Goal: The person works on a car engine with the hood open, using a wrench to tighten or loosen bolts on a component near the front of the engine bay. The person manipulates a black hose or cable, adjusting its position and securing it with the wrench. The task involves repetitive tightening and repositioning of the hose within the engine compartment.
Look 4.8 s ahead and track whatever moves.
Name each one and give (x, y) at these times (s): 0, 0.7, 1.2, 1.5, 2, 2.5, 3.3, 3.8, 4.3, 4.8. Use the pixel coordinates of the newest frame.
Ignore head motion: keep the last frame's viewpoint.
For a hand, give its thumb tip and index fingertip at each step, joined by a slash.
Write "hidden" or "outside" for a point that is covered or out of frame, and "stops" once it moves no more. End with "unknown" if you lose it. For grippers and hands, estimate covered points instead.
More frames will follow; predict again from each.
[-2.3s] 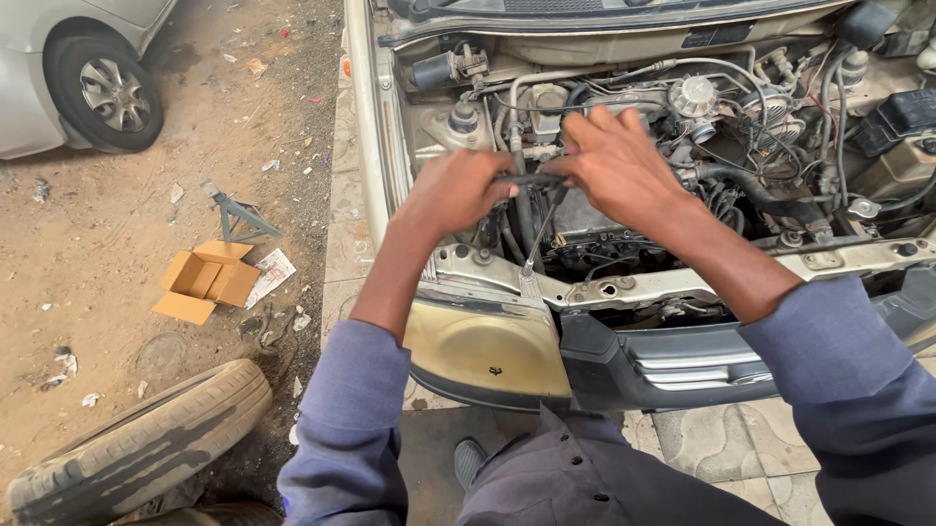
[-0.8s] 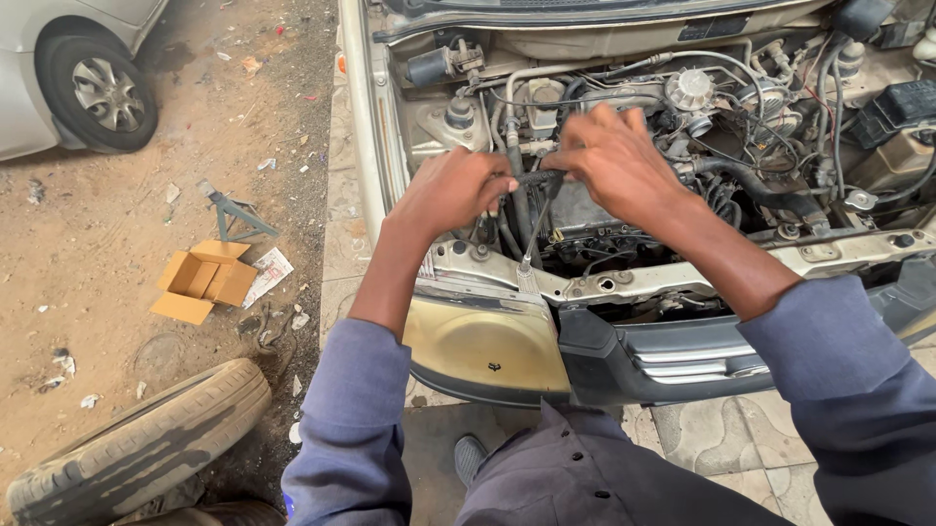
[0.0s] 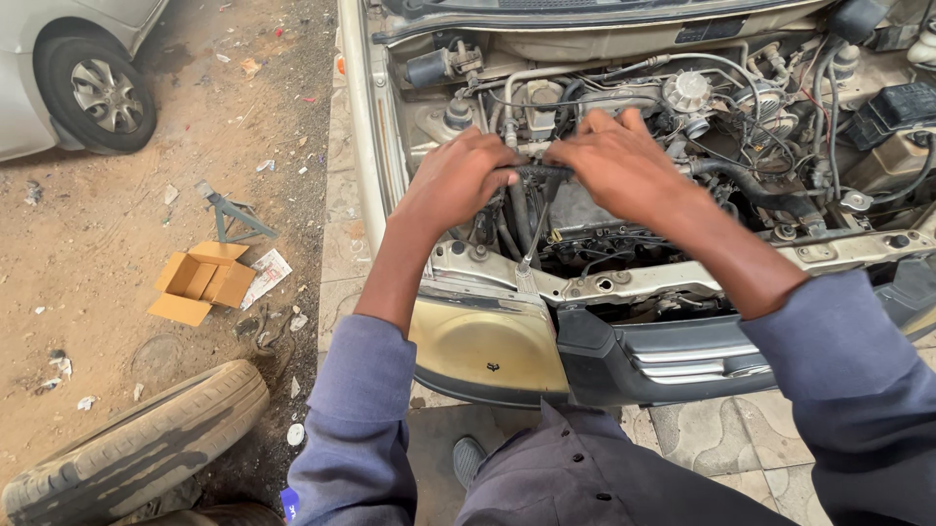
T-handle socket wrench with black grip: (550, 175) (536, 191) (530, 180) (542, 181) (539, 188) (534, 188) (544, 178) (536, 181) stops
left hand: (515, 179)/(519, 159) (500, 151)/(511, 133) (500, 179)/(521, 163) (524, 182)/(541, 159) (481, 156)/(520, 116) (526, 205)/(517, 201) (499, 181)/(492, 166) (508, 184)/(511, 165) (500, 153)/(526, 127) (507, 200)/(500, 190)
right hand: (582, 171)/(548, 156) (526, 190)/(547, 168) (554, 194)/(526, 161) (558, 188)/(554, 167) (544, 206)/(536, 186) (538, 178)/(550, 174) (542, 195)/(558, 177) (546, 191)/(540, 166) (522, 213)/(537, 203) (539, 187)/(559, 186)

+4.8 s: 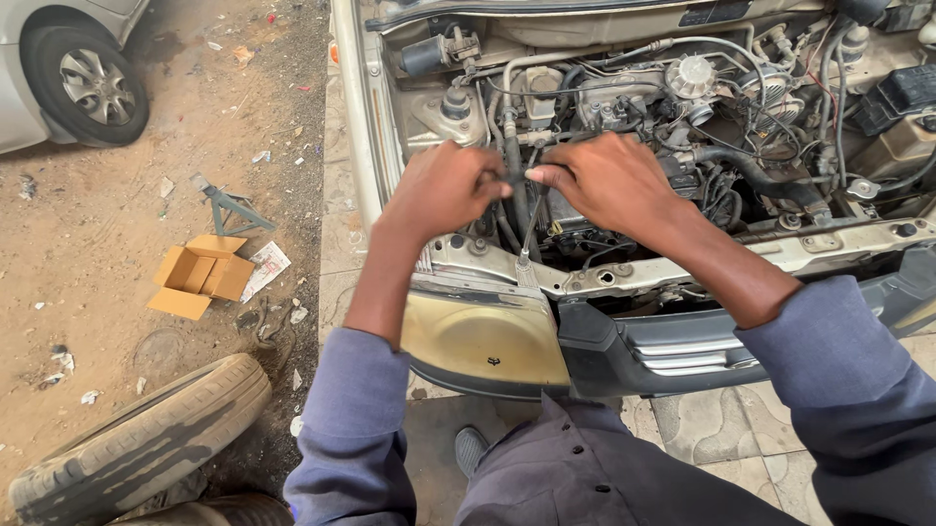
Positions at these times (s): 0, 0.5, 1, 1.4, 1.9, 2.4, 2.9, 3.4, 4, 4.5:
T-handle socket wrench with black grip: (535, 178) (543, 173) (543, 185) (536, 180) (546, 172) (542, 187) (539, 178) (543, 181) (539, 181) (555, 197)
left hand: (507, 194)/(499, 183) (495, 165)/(501, 154) (501, 161)/(516, 128) (507, 182)/(497, 175) (502, 184)/(507, 154) (500, 166)/(516, 125) (498, 171)/(502, 153) (500, 180)/(526, 129) (498, 172)/(498, 168) (498, 173)/(535, 126)
right hand: (539, 180)/(559, 179) (544, 187)/(544, 155) (539, 194)/(535, 179) (538, 182)/(553, 171) (552, 178)/(546, 151) (539, 200)/(547, 185) (545, 189)/(544, 170) (546, 195)/(552, 185) (538, 189)/(555, 173) (552, 205)/(548, 196)

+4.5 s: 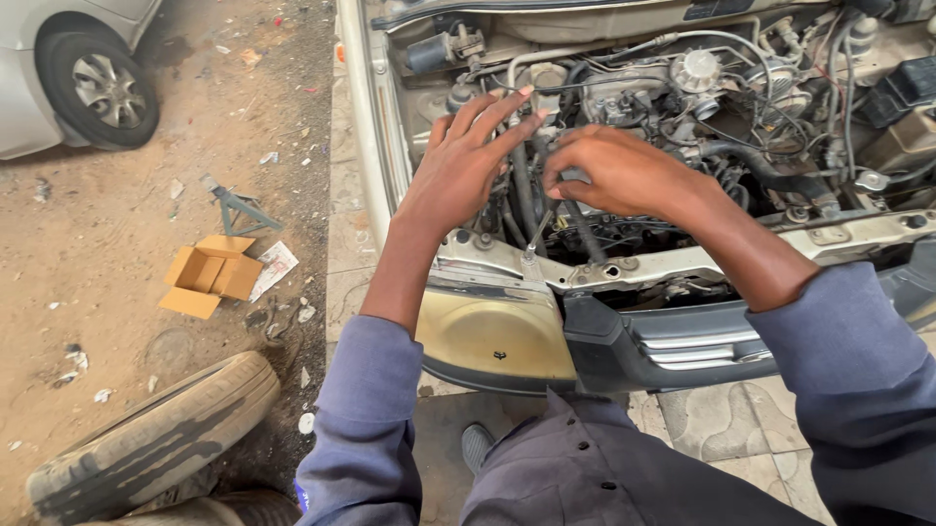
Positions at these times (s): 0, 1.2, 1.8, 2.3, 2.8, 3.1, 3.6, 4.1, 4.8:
T-handle socket wrench with black grip: (560, 190) (554, 165) (546, 176) (549, 168) (559, 164) (553, 173) (550, 174) (551, 156) (555, 172)
left hand: (503, 166)/(539, 119) (501, 161)/(506, 149) (514, 164)/(534, 132) (521, 178)/(510, 160) (510, 165)/(520, 138) (509, 160)/(499, 149) (513, 164)/(523, 133) (511, 175)/(500, 167) (514, 167)/(524, 117)
right hand: (557, 198)/(553, 189) (552, 174)/(560, 150) (551, 203)/(541, 183) (550, 181)/(559, 161) (554, 176)/(548, 141) (559, 177)/(563, 163) (545, 196)/(543, 189) (547, 174)/(562, 143) (561, 178)/(542, 154)

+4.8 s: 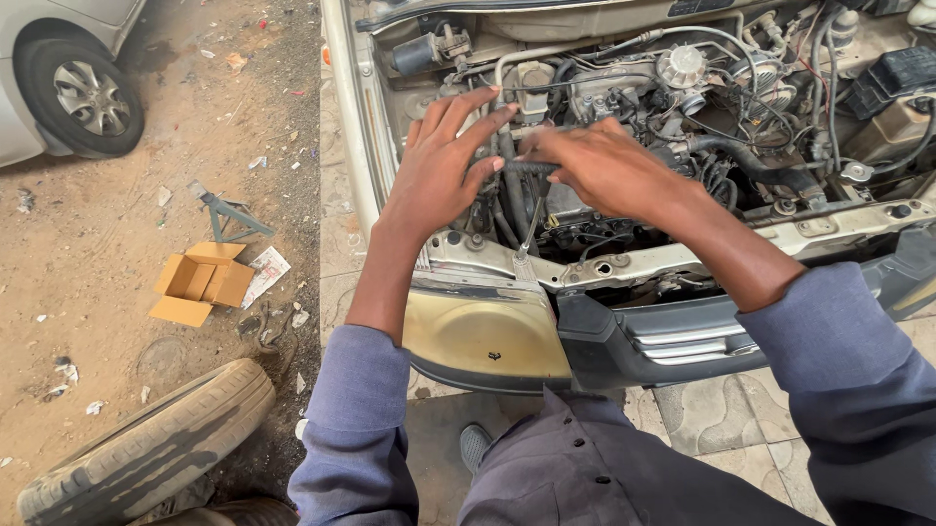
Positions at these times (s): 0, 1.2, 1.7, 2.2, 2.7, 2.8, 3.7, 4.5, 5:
T-handle socket wrench with black grip: (544, 171) (534, 167) (540, 165) (532, 173) (531, 165) (531, 164) (614, 140) (745, 255) (733, 251)
left hand: (503, 167)/(511, 117) (503, 177)/(492, 167) (498, 160)/(502, 146) (489, 153)/(500, 126) (503, 164)/(498, 159) (509, 164)/(503, 155) (526, 260)/(524, 238) (522, 260)/(516, 251) (519, 257)/(494, 273)
right hand: (550, 177)/(530, 153) (537, 181)/(541, 157) (542, 176)/(545, 150) (525, 202)/(543, 189) (530, 180)/(548, 149) (532, 177)/(546, 155) (609, 160)/(586, 95) (735, 281)/(727, 223) (729, 278)/(711, 222)

